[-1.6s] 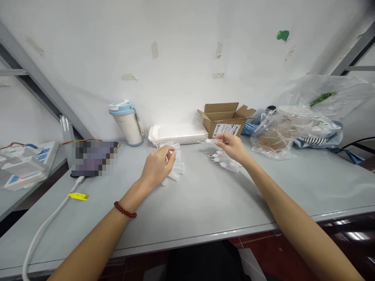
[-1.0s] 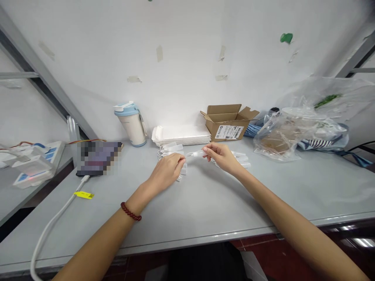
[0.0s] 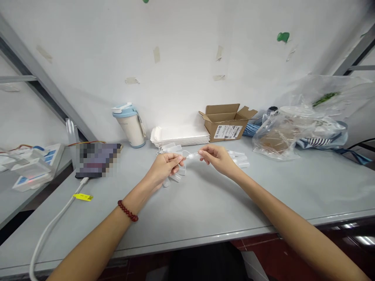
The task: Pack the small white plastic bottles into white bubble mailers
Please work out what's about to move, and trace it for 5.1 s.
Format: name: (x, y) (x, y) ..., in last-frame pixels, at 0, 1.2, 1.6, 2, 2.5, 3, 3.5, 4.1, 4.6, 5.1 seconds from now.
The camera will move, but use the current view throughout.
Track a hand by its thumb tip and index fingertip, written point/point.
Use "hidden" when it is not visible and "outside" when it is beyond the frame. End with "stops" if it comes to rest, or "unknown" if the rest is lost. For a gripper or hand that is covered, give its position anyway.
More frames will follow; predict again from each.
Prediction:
small white plastic bottle: (195, 156) (193, 160) (189, 158) (171, 155) (172, 149) hidden hidden hidden hidden hidden
small white plastic bottle: hidden hidden hidden hidden hidden hidden hidden hidden (230, 151) (216, 149)
left hand: (186, 156)/(183, 165) (187, 159)/(183, 165) (181, 155)/(179, 160) (162, 152)/(160, 158) (157, 148)/(157, 153) (180, 160)/(180, 164) (179, 159)/(179, 163) (179, 158)/(180, 163) (180, 158)/(180, 163) (183, 158)/(184, 160)
right hand: (199, 151)/(200, 156) (196, 152)/(198, 161) (193, 156)/(194, 162) (209, 148)/(209, 151) (222, 148)/(220, 151) (226, 153)/(223, 153) (225, 152)/(223, 151) (224, 152)/(222, 149) (229, 155)/(225, 153) (216, 147)/(212, 149)

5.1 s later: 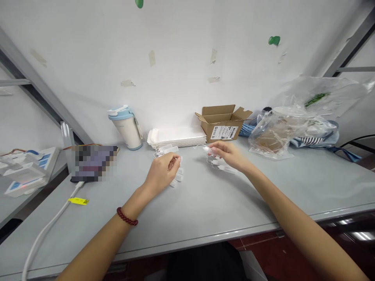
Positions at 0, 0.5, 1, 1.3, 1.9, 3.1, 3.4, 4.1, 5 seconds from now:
small white plastic bottle: (212, 150) (199, 160) (196, 162) (196, 162) (196, 162) (195, 162) (195, 164) (194, 163) (184, 155)
left hand: (179, 159)/(180, 162) (185, 159)/(183, 165) (184, 158)/(182, 167) (184, 159)/(183, 166) (184, 160)/(183, 169) (186, 159)/(185, 166) (186, 161)/(186, 168) (187, 159)/(184, 168) (176, 154)/(172, 158)
right hand: (212, 148)/(208, 150) (200, 157)/(196, 159) (198, 160)/(194, 161) (198, 159)/(194, 161) (198, 159)/(195, 162) (198, 158)/(196, 163) (197, 159)/(196, 164) (194, 162)/(195, 163) (199, 160)/(199, 154)

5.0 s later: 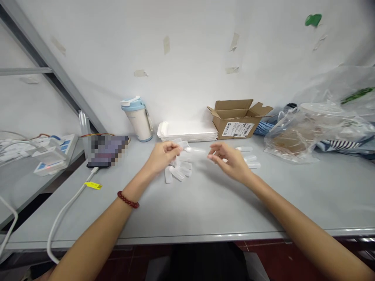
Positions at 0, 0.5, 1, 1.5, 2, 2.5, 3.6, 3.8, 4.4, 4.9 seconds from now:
small white plastic bottle: (194, 150) (179, 147) (179, 147) hidden hidden hidden hidden hidden hidden hidden
small white plastic bottle: (244, 148) (244, 148) (244, 148) (206, 155) (207, 154) (204, 157) (203, 158) (204, 159) (202, 158) (172, 140)
left hand: (186, 149)/(182, 153) (171, 146)/(168, 150) (165, 139)/(166, 144) (191, 151)/(191, 151) (193, 153)/(191, 161) (192, 152)/(190, 159) (192, 149)/(192, 156) (194, 153)/(192, 162) (195, 154)/(193, 164) (160, 137)/(161, 143)
right hand: (209, 157)/(210, 150) (250, 149)/(238, 146) (246, 150)/(240, 147) (209, 158)/(205, 153) (210, 158)/(206, 154) (205, 162)/(202, 158) (206, 163)/(198, 159) (207, 163)/(199, 159) (206, 163)/(200, 158) (223, 150)/(220, 148)

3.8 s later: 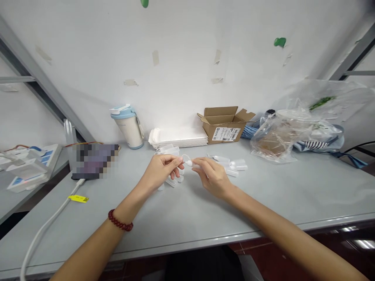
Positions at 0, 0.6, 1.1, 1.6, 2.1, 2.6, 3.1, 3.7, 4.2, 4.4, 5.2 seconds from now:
small white plastic bottle: (193, 164) (193, 163) (164, 146) (167, 146) hidden hidden hidden hidden hidden hidden hidden
small white plastic bottle: hidden hidden hidden (219, 158) (218, 159) (219, 159) (216, 151) (199, 162) (199, 162) (198, 163) (197, 166)
left hand: (184, 158)/(183, 168) (186, 159)/(184, 169) (151, 144)/(152, 149) (152, 145)/(154, 147) (179, 159)/(182, 156) (180, 159)/(183, 158) (181, 160)/(184, 157) (185, 158)/(184, 169) (189, 160)/(190, 168) (189, 160)/(189, 169) (188, 166)/(188, 174)
right hand: (197, 167)/(190, 164) (196, 168)/(190, 163) (213, 154)/(211, 152) (216, 158)/(216, 155) (215, 159)/(212, 158) (215, 159)/(215, 156) (214, 150)/(210, 151) (199, 159)/(195, 165) (200, 158)/(194, 164) (200, 159)/(194, 165) (198, 163)/(193, 168)

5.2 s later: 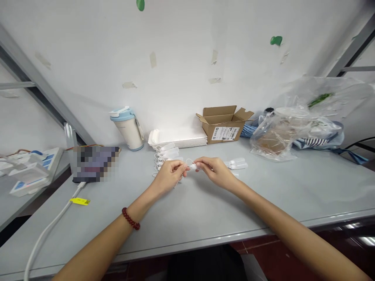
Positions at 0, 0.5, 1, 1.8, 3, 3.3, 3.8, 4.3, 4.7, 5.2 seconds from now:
small white plastic bottle: (197, 166) (197, 168) (198, 166) (175, 153) hidden hidden hidden hidden hidden hidden
small white plastic bottle: hidden hidden hidden (221, 166) (202, 160) (199, 168) stops
left hand: (188, 167)/(188, 174) (189, 167)/(189, 177) (190, 164)/(187, 174) (165, 152)/(163, 159) (184, 165)/(187, 156) (187, 163)/(187, 172) (187, 161)/(191, 166) stops
right hand: (197, 163)/(193, 169) (197, 165)/(193, 170) (198, 162)/(195, 160) (214, 156)/(213, 155) (203, 157)/(199, 160) (200, 161)/(196, 165) (199, 161)/(195, 162) stops

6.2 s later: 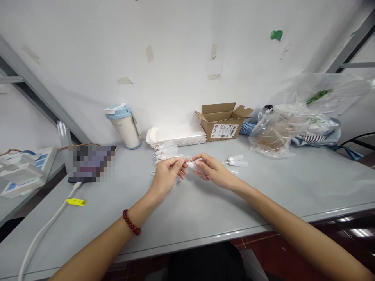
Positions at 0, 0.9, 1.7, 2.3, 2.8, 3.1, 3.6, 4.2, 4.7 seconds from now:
small white plastic bottle: (195, 166) (196, 169) (197, 167) (172, 159) (172, 165) (171, 164) hidden hidden hidden
small white plastic bottle: hidden hidden hidden hidden (226, 170) (224, 171) (204, 173) (203, 170) (204, 168)
left hand: (188, 159)/(189, 163) (184, 157)/(183, 162) (187, 162)/(185, 168) (162, 152)/(160, 156) (159, 162)/(154, 168) (155, 147)/(151, 159) (195, 174)/(196, 160) (188, 162)/(189, 161) (191, 162)/(190, 169)
right hand: (195, 161)/(192, 163) (195, 160)/(191, 158) (195, 160)/(193, 158) (205, 165)/(206, 157) (221, 172)/(218, 163) (225, 175)/(223, 169) (201, 176)/(200, 173) (200, 171)/(200, 172) (199, 168)/(198, 170)

